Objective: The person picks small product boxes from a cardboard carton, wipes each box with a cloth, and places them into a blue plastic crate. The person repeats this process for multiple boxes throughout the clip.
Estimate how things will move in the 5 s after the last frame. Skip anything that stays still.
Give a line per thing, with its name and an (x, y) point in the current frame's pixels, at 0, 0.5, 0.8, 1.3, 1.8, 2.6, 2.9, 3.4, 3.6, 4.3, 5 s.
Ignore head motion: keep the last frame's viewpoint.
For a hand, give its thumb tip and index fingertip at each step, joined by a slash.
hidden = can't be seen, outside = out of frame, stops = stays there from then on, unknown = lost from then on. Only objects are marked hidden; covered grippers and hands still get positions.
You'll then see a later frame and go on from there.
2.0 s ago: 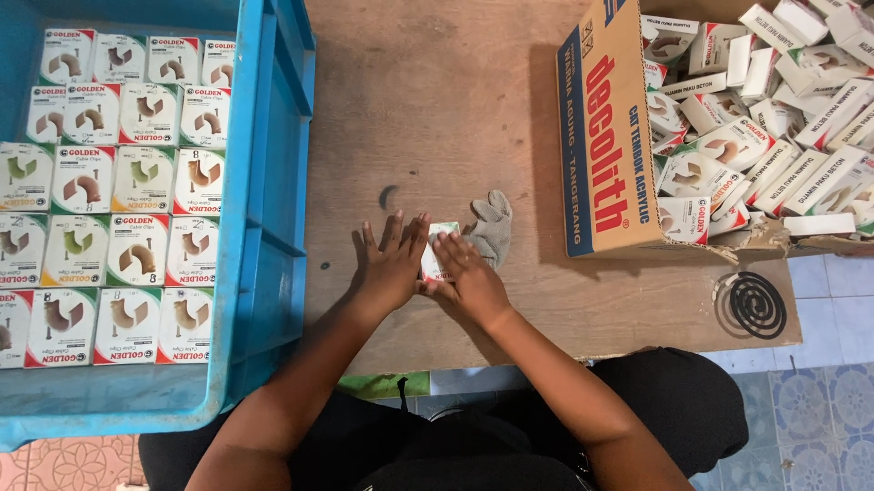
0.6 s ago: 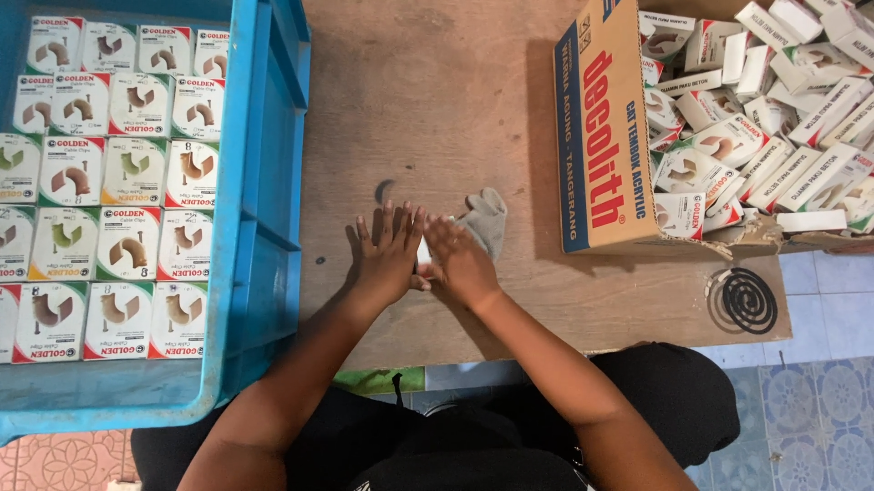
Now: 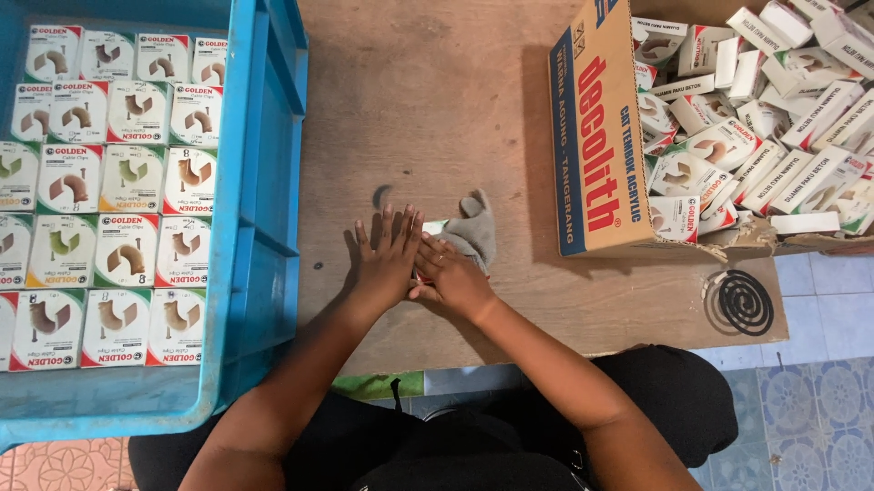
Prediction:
right hand: (406, 296)/(410, 255) (421, 266)/(428, 230) (437, 265)/(445, 230) (438, 320)/(440, 273) (405, 298)/(412, 250) (416, 305)/(418, 262) (421, 298)/(420, 256) (430, 291)/(432, 257) (405, 285)/(417, 231) (418, 300)/(427, 243) (424, 255)/(434, 207)

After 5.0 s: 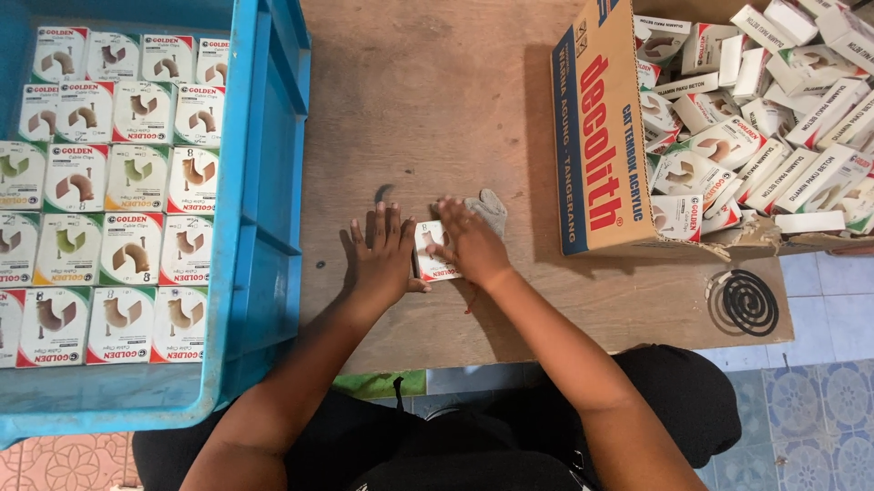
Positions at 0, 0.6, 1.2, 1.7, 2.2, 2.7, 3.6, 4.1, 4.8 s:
small white Golden cable clip box: (436, 251) (432, 246) (426, 254) (418, 235) (417, 252) (420, 260) stops
grey glove used as wiping cloth: (482, 224) (482, 222) (481, 226) (481, 226) (481, 226) (481, 226) (462, 234) (465, 234) (460, 239)
left hand: (426, 287)/(412, 218) (416, 279)/(408, 219) (414, 272)/(412, 239) (409, 241)/(408, 236) (416, 279)/(416, 250) (414, 302)/(411, 242) (413, 301)/(400, 236) (413, 301)/(395, 228) (412, 303)/(386, 222)
right hand: (426, 254)/(436, 206) (437, 280)/(420, 223) (426, 272)/(421, 242) (432, 232)/(425, 233) (430, 277)/(428, 266) (424, 299)/(414, 260) (428, 290)/(421, 278) (400, 304)/(412, 246) (407, 329)/(404, 267)

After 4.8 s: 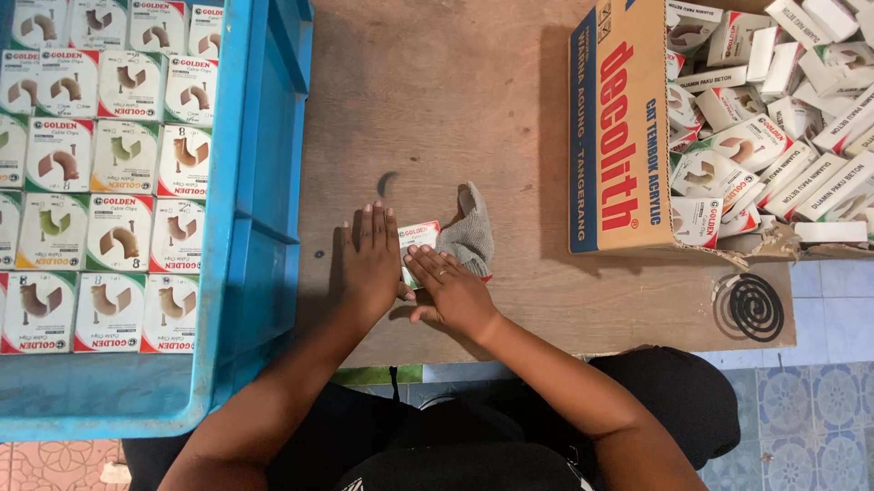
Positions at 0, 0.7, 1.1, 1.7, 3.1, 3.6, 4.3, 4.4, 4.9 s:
left hand: (414, 297)/(390, 212) (412, 297)/(415, 212) stops
right hand: (408, 325)/(407, 260) (415, 302)/(418, 248) (414, 309)/(417, 263) (389, 305)/(397, 252) (414, 335)/(426, 272) (406, 317)/(414, 258) (414, 330)/(415, 275) stops

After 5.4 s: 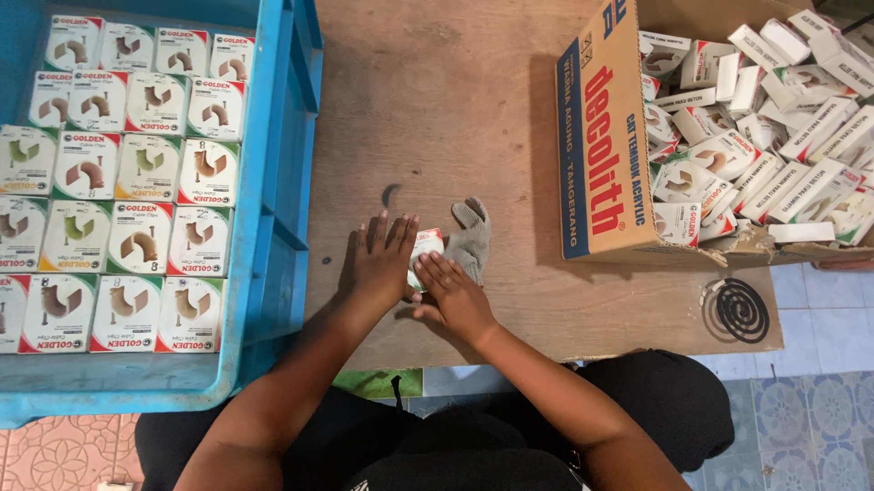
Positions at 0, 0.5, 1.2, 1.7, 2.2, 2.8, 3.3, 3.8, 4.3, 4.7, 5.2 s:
small white Golden cable clip box: (425, 259) (427, 260) (428, 263) (431, 263) (432, 264) (459, 293) (449, 289) (442, 207) (401, 132) (313, 15) (8, 7)
grey glove used as wiping cloth: (467, 241) (473, 220) (474, 235) stops
left hand: (419, 299)/(415, 218) (420, 300)/(411, 224) (417, 296)/(418, 241) (417, 297)/(418, 242) (419, 297)/(425, 242) (453, 336)/(448, 272) (438, 334)/(433, 267) (429, 279)/(419, 178) (394, 212)/(374, 95) (327, 126)/outside (13, 112)/outside
right hand: (410, 318)/(415, 265) (419, 261)/(428, 205) (436, 305)/(420, 229) (435, 303)/(422, 234) (437, 299)/(429, 238) (469, 331)/(453, 265) (462, 330)/(445, 262) (462, 262)/(437, 167) (428, 190)/(391, 65) (362, 109)/outside (6, 69)/outside

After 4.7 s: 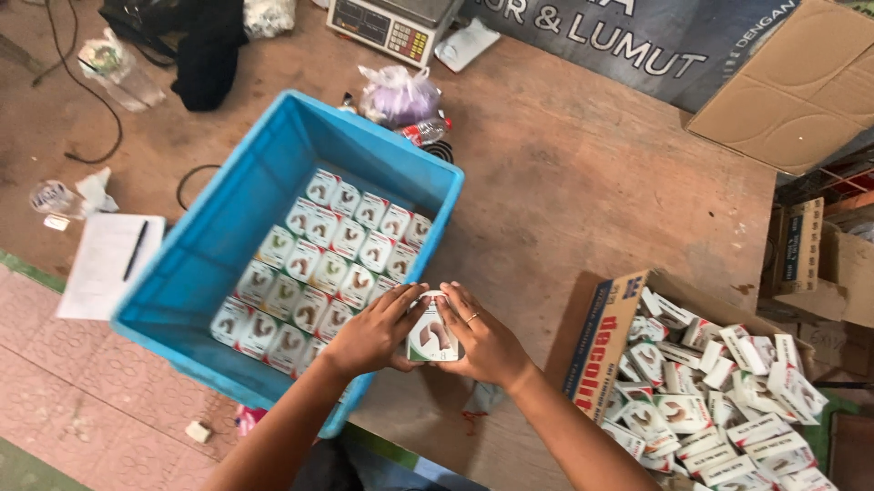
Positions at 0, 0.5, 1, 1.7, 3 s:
small white Golden cable clip box: (433, 327) (329, 249) (302, 216) stops
left hand: (421, 363)/(427, 302) (308, 279)/(326, 228) (285, 240)/(302, 198) (290, 208)/(298, 193) (300, 227)/(303, 206)
right hand: (437, 360)/(438, 302) (318, 273)/(330, 222) (296, 238)/(303, 196) (292, 240)/(300, 195) (301, 227)/(302, 200)

